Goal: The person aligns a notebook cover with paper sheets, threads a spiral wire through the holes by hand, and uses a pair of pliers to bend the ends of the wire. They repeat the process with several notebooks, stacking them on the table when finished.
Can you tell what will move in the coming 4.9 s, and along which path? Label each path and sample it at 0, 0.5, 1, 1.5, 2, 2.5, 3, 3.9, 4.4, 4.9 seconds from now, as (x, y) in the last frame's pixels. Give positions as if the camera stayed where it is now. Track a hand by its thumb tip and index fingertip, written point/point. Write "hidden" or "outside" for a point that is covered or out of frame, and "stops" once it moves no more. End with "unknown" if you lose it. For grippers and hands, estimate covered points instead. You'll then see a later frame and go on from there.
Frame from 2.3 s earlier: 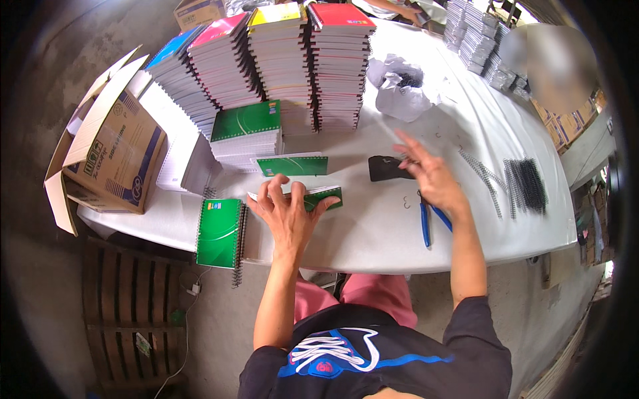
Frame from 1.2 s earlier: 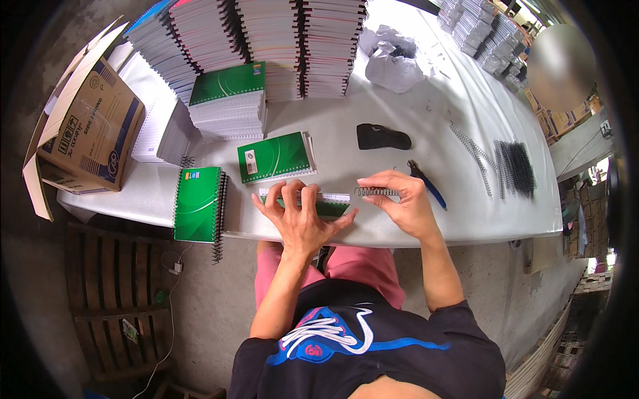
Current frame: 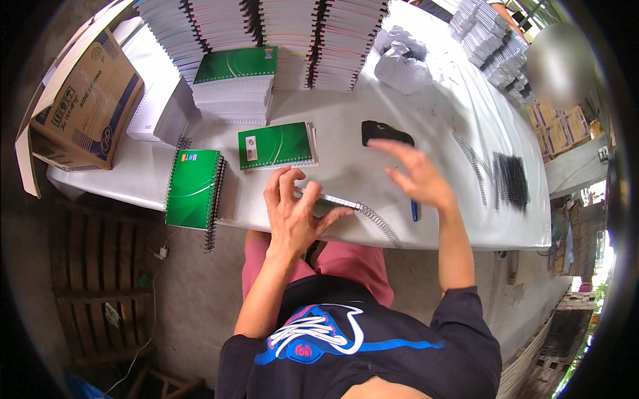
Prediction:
green notebook: (323, 205) (323, 207) (324, 202) (325, 189) (335, 193) (336, 194) (337, 167) (335, 169) (324, 178) (194, 187)
black spiral wire: (377, 221) (384, 217) (387, 219) (369, 198) (347, 193) (342, 191) (343, 157) (347, 155) (321, 158) (165, 180)
black rubber pad: (385, 134) (363, 205) (387, 204) (349, 184) (348, 169) (344, 147) (405, 134) stops
blue-handled pliers: (414, 207) (414, 207) (414, 207) (414, 207) (414, 207) (414, 207) (415, 186) (345, 233) (419, 198) (425, 207)
left hand: (348, 211)/(317, 190) (346, 213)/(314, 198) (345, 212)/(313, 191) (345, 197)/(310, 169) (343, 201)/(294, 164) (329, 189)/(294, 166) (331, 177)/(318, 164) (322, 191)/(321, 172) (278, 178)/(277, 167) (171, 222)/(159, 206)
right hand: (393, 165)/(373, 144) (367, 199)/(352, 201) (369, 200)/(359, 193) (351, 184)/(340, 176) (349, 176)/(332, 161) (368, 153)/(352, 138) (413, 201)/(421, 179) (365, 228)/(335, 214) (411, 206)/(427, 186) (210, 145)/(208, 129)

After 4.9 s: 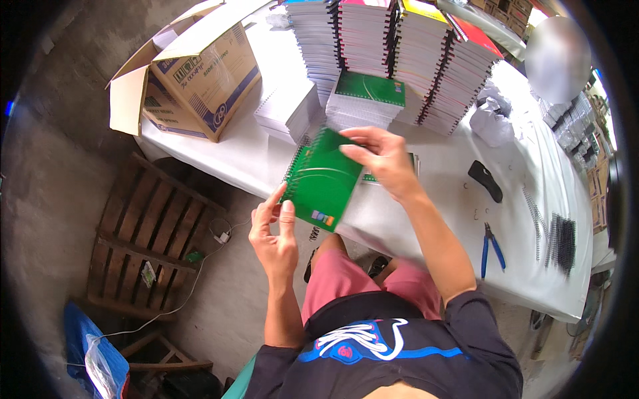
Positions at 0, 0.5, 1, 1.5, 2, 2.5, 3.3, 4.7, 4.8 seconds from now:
green notebook: (324, 180) (312, 181) stops
green notebook: (411, 167) (411, 167) (392, 168) (410, 173) (467, 200) (465, 210) (437, 210) stops
black spiral wire: hidden hidden hidden hidden hidden (549, 208) (535, 206) (482, 215) (485, 216)
left hand: (290, 204)/(282, 187) (266, 190)/(284, 175) (389, 236)/(382, 212) (406, 215)/(385, 179) (408, 203)/(403, 187) (398, 207)/(402, 179) (445, 226)/(433, 210) (449, 225)/(437, 194) (450, 226)/(439, 195)
right hand: (346, 149)/(344, 135) (333, 145)/(324, 149) (396, 153)/(400, 139) (403, 172)/(406, 166) (455, 212)/(482, 167) (435, 224)/(467, 176) (533, 213)/(543, 206) (462, 226)/(455, 207) (464, 220)/(462, 196)

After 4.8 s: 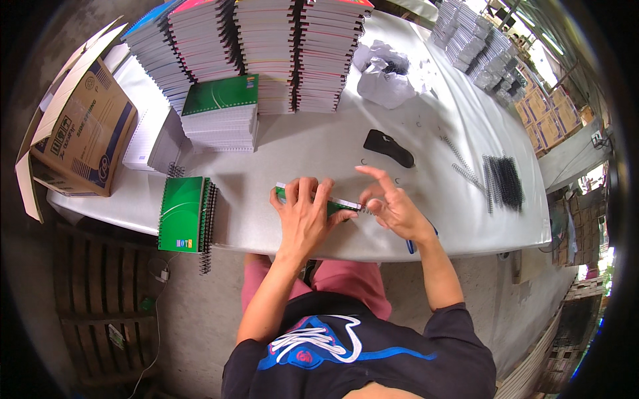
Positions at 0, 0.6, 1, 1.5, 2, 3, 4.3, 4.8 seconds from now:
green notebook: (318, 202) (327, 205) (328, 209) (327, 206) (339, 200) (341, 200) (327, 163) (302, 188)
black spiral wire: (367, 209) (382, 213) (389, 214) (375, 220) (364, 207) (342, 198) (342, 158) (285, 169)
black rubber pad: (388, 148) (381, 143) (371, 204) (390, 202) (350, 185) (329, 176) (408, 160) (408, 160)
blue-handled pliers: (415, 236) (415, 236) (415, 236) (415, 236) (415, 236) (415, 236) (342, 222) (420, 204)
left hand: (351, 212)/(328, 184) (347, 216)/(320, 202) (348, 217)/(320, 204) (345, 211)/(316, 197) (345, 209)/(315, 184) (346, 204)/(302, 166) (315, 192)/(320, 172) (278, 197)/(250, 179)
right hand: (363, 204)/(355, 177) (398, 157)/(391, 141) (386, 198)/(371, 200) (379, 203)/(370, 196) (358, 186)/(344, 176) (338, 184)/(320, 174) (345, 239)/(336, 211) (398, 207)/(407, 185)

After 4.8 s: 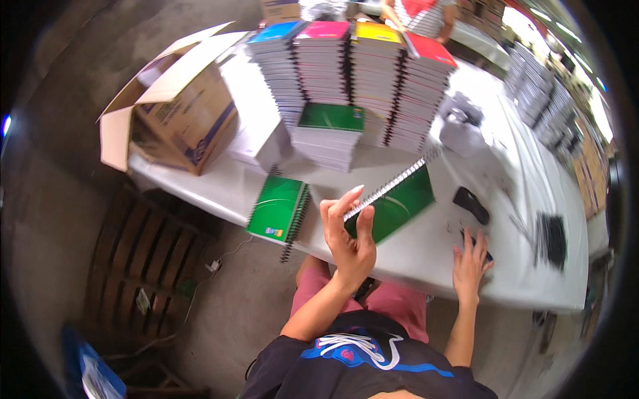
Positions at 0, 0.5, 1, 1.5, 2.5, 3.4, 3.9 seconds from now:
green notebook: (393, 204) (220, 235) (258, 211) (263, 210) (291, 197) stops
black spiral wire: (390, 185) (268, 218) (301, 216) (298, 220) stops
stack of unbound green notebooks: (329, 125) (329, 125) (329, 125) (329, 125) (329, 125) (368, 137) (404, 138)
stack of unbound green notebooks: hidden hidden hidden hidden (324, 156) (354, 166) (388, 168)
left hand: (374, 208)/(357, 189) (280, 229)/(217, 183) (260, 219)/(257, 205) (249, 216)/(260, 206) (279, 103)/(292, 132) (330, 117)/(342, 139) (373, 111)/(369, 138)
right hand: (457, 245)/(467, 227) (313, 224)/(263, 185) (300, 214)/(303, 179) (291, 224)/(304, 180) (387, 139)/(368, 152) (404, 129)/(374, 133) (438, 132)/(411, 143)

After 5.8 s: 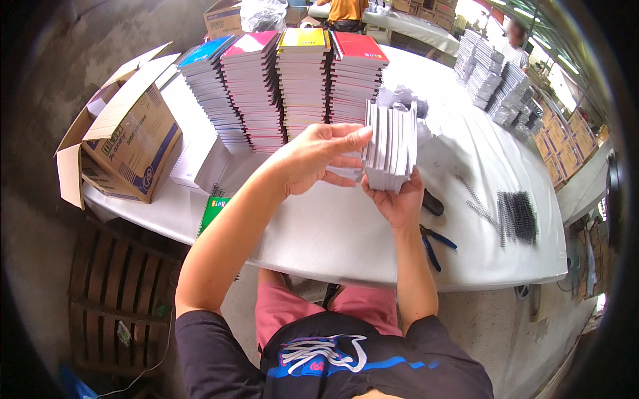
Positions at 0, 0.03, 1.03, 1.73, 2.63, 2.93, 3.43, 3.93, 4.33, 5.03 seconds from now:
stack of unbound green notebooks: (390, 146) (393, 147) (392, 200) (353, 222) (376, 208) (348, 217) (347, 215) (348, 206) stops
left hand: (367, 128)/(370, 135) (366, 130)/(371, 137) (370, 229)/(350, 167) (348, 247)/(302, 188) (365, 257)/(313, 176) (341, 244)/(313, 175) (340, 239)/(311, 189) (340, 235)/(327, 194) (349, 245)/(308, 179) (349, 235)/(305, 176)
right hand: (412, 159)/(388, 146) (412, 162)/(389, 147) (407, 229)/(418, 194) (365, 249)/(385, 189) (395, 240)/(418, 188) (369, 249)/(402, 181) (358, 277)/(384, 221) (357, 238)/(385, 185) (346, 248)/(382, 186) (356, 246)/(384, 185)

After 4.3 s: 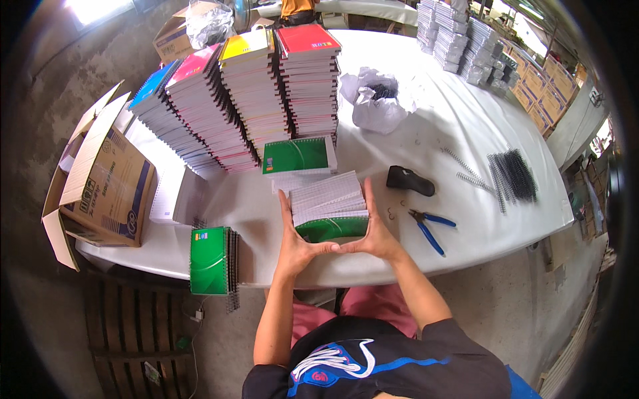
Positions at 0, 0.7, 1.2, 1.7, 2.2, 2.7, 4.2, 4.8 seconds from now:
black spiral wire: hidden (473, 181) (473, 181) (473, 181) (473, 181) (473, 181) (467, 173) (377, 201)
stack of unbound green notebooks: (329, 206) (327, 207) (323, 200) (330, 193) (328, 194) stops
left hand: (341, 249)/(285, 189) (339, 238)/(280, 187) (339, 230)/(269, 187) (334, 225)/(290, 176) (340, 233)/(278, 183) (332, 232)/(264, 189) (322, 226)/(330, 198) (332, 232)/(331, 206)
right hand: (339, 252)/(364, 179) (346, 251)/(365, 177) (350, 254)/(373, 167) (340, 219)/(368, 160) (341, 221)/(362, 169) (346, 228)/(375, 171) (461, 171)/(457, 153) (385, 212)/(367, 177)

